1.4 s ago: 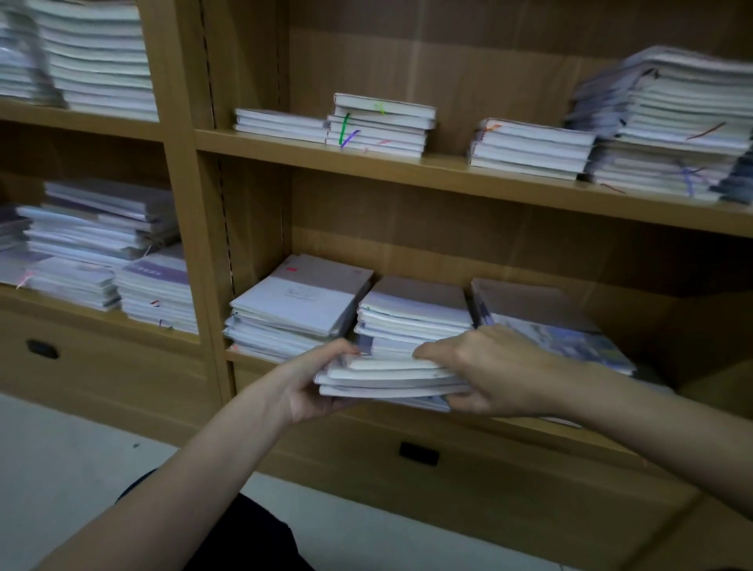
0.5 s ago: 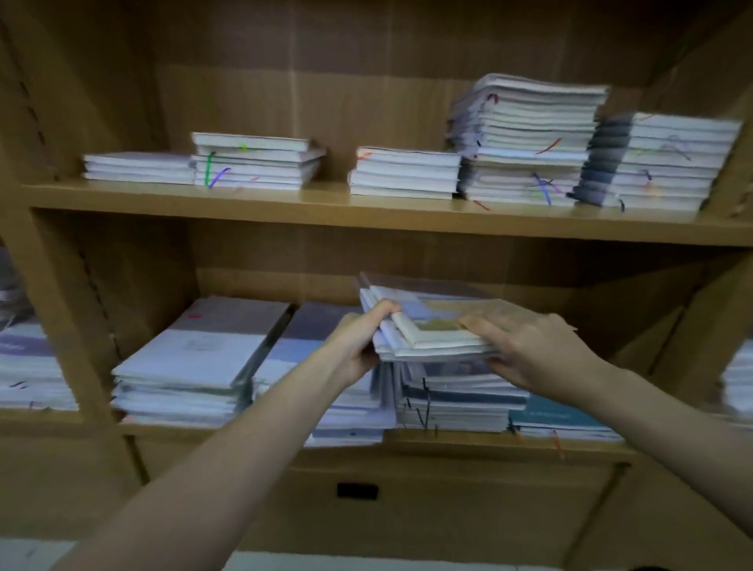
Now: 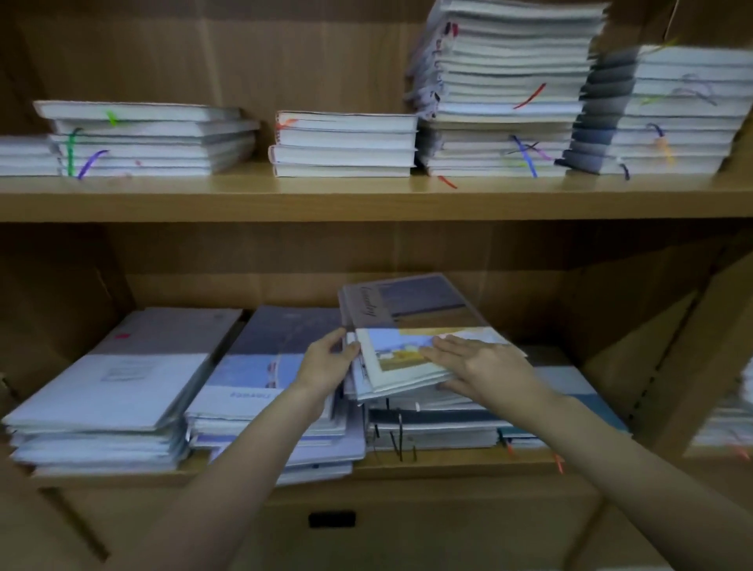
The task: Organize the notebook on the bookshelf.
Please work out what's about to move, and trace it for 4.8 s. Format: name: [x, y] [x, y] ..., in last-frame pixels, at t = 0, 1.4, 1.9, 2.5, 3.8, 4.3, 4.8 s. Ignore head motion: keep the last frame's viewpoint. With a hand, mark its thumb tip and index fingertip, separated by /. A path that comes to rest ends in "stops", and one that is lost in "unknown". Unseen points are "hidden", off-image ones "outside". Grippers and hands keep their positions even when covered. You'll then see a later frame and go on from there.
bunch of landscape-cover notebooks: [412, 332] [244, 345] [284, 342] stops
white notebook stack with orange ribbon: [344, 145] [344, 145] [344, 145] [344, 145] [344, 145] [339, 128] [315, 134]
left hand: [354, 338]/[343, 328] [185, 356]/[181, 343] [232, 359]/[224, 340] [313, 386]/[320, 362] [383, 134]/[385, 83] [311, 161]/[311, 99] [273, 177]/[265, 99]
right hand: [438, 401]/[425, 357] [317, 346]/[328, 349] [313, 351]/[330, 334] [444, 365]/[459, 343] [497, 90]/[511, 17] [361, 160]/[380, 104] [327, 163]/[368, 99]

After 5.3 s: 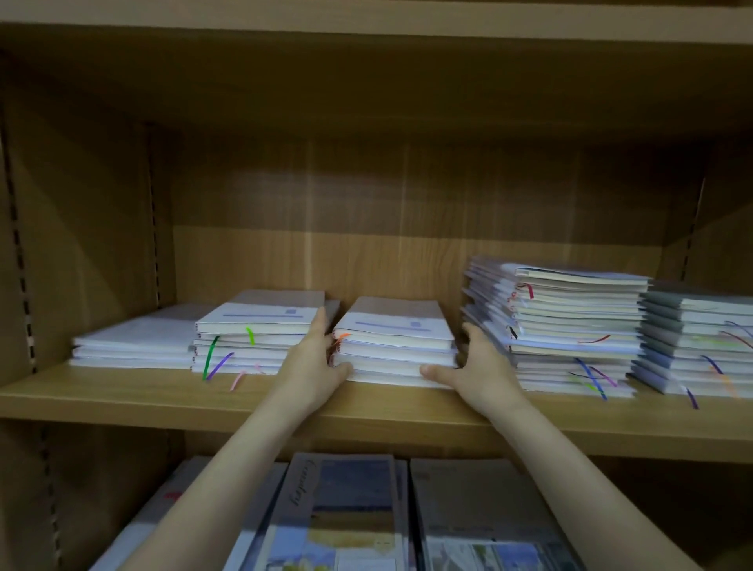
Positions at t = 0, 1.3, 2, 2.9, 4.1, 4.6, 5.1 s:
white notebook stack with orange ribbon: [394, 341] [395, 342] [392, 342] [399, 343] [410, 341] stops
left hand: [349, 365]/[321, 301] [339, 347]/[333, 317] [335, 356]/[332, 315] [345, 364]/[339, 303] [203, 334]/[206, 317] [202, 329]/[209, 314] [205, 323]/[215, 306]
right hand: [418, 364]/[456, 317] [436, 348]/[446, 322] [425, 372]/[440, 321] [438, 378]/[454, 322] [276, 348]/[299, 305] [295, 321]/[314, 294] [300, 321]/[307, 301]

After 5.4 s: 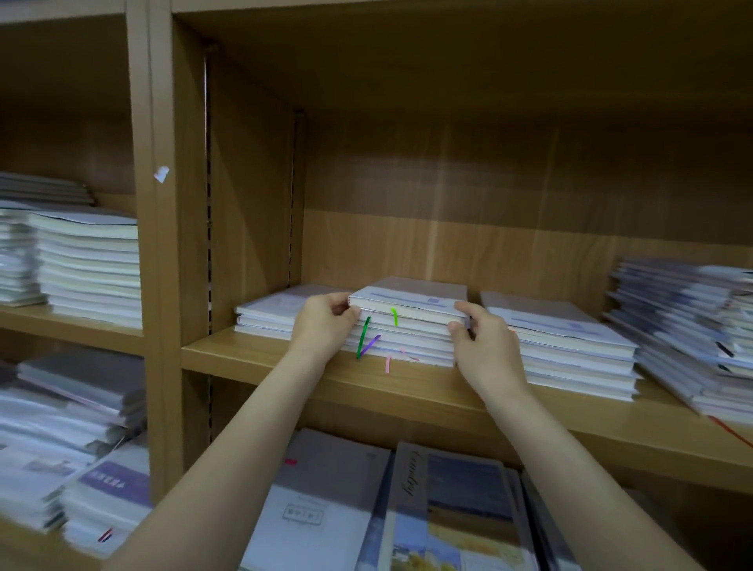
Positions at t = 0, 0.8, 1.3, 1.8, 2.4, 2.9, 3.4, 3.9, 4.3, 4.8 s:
white notebook stack with green and purple ribbons: [407, 321] [405, 321] [406, 322] [408, 323] [411, 322] [410, 321] [400, 319] [358, 320] stops
thin light blue notebook: hidden hidden hidden hidden hidden [379, 326] [311, 301] [675, 208] outside outside
left hand: [356, 302]/[354, 295] [355, 323]/[346, 288] [353, 327]/[355, 313] [352, 333]/[350, 304] [357, 302]/[356, 293] [374, 317]/[367, 302] [237, 266]/[243, 249] [560, 226]/[577, 200] outside/[737, 213] [503, 285]/[504, 253]
right hand: [454, 316]/[456, 295] [434, 332]/[442, 294] [424, 334]/[442, 295] [430, 342]/[442, 293] [445, 310]/[451, 291] [436, 322]/[449, 298] [441, 319]/[454, 315] [731, 264]/[703, 241] outside [636, 280]/[617, 261]

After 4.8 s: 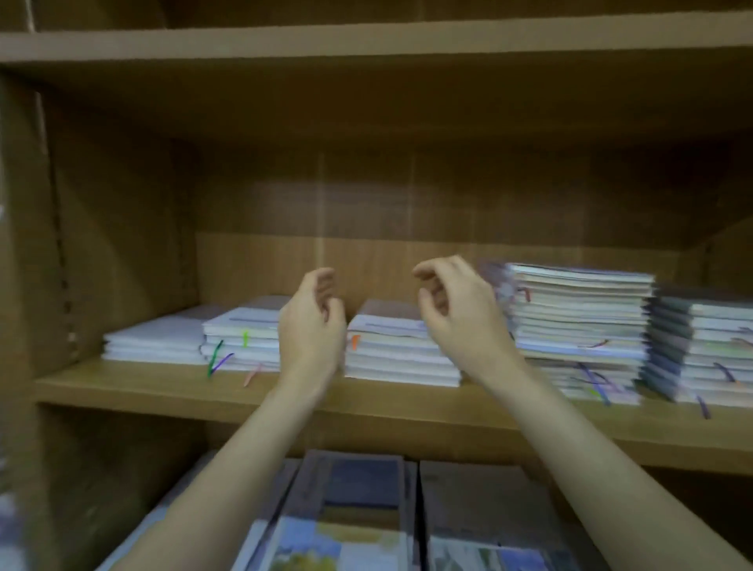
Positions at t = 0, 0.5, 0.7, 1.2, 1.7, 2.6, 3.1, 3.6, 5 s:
white notebook stack with green and purple ribbons: [247, 336] [279, 336] [293, 335] [303, 340] [302, 338] [301, 337] [297, 337] stops
left hand: [328, 296]/[332, 268] [215, 368]/[203, 331] [220, 360]/[216, 336] [219, 354]/[217, 332] [228, 362]/[220, 328] [219, 322]/[227, 326] [208, 344]/[219, 307] [200, 340]/[209, 302] [216, 328]/[225, 330]
right hand: [420, 285]/[410, 270] [258, 367]/[293, 316] [278, 355]/[307, 315] [288, 358]/[312, 315] [299, 363]/[328, 313] [291, 332]/[317, 319] [309, 359]/[319, 307] [316, 358]/[325, 330] [292, 330]/[306, 311]

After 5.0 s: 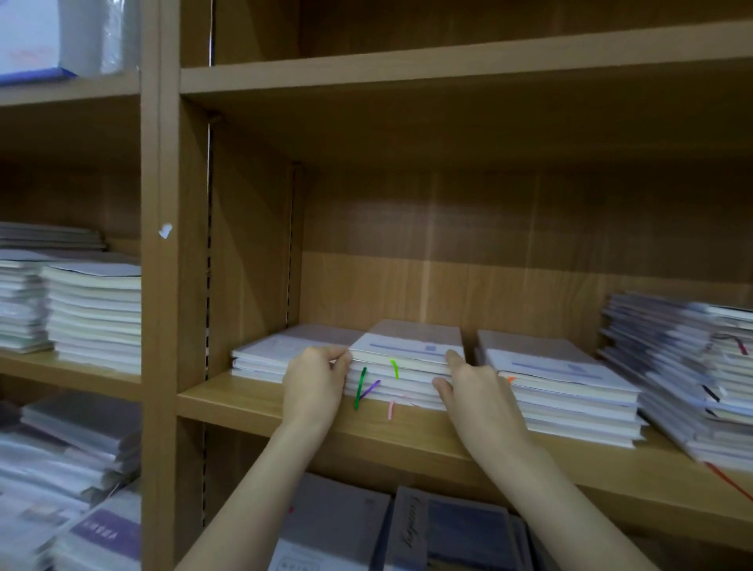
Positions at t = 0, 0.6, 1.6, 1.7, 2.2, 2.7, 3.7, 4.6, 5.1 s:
left hand: [345, 352]/[351, 354] [336, 366]/[351, 320] [375, 378]/[344, 329] [375, 376]/[343, 329] [356, 370]/[340, 334] [250, 374]/[241, 362] [227, 375]/[222, 345] [249, 369]/[238, 348] [254, 370]/[256, 367]
right hand: [434, 362]/[442, 341] [458, 406]/[452, 353] [451, 397]/[422, 339] [448, 398]/[421, 339] [421, 396]/[402, 334] [336, 370]/[317, 349] [297, 380]/[318, 354] [305, 371]/[309, 356] [324, 372]/[306, 348]

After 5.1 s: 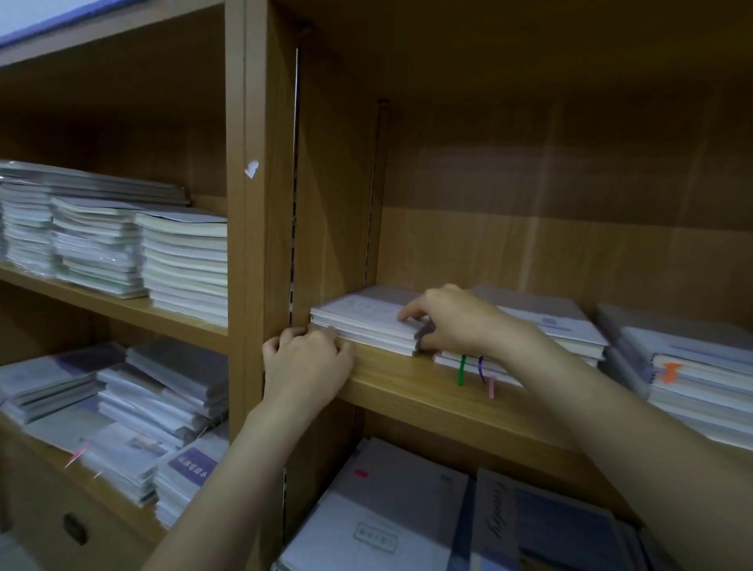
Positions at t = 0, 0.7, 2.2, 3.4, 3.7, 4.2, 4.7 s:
white notebook stack with orange ribbon: [685, 371] [685, 371] [674, 375] outside stops
low stack of plain white notebooks: [371, 318] [371, 318] [400, 321] [400, 321] [400, 321] hidden hidden
left hand: [341, 331]/[340, 328] [358, 339]/[372, 325] [633, 391]/[627, 334] [679, 371]/[689, 319] outside outside outside
right hand: [415, 340]/[393, 312] [395, 347]/[395, 312] outside outside outside outside outside

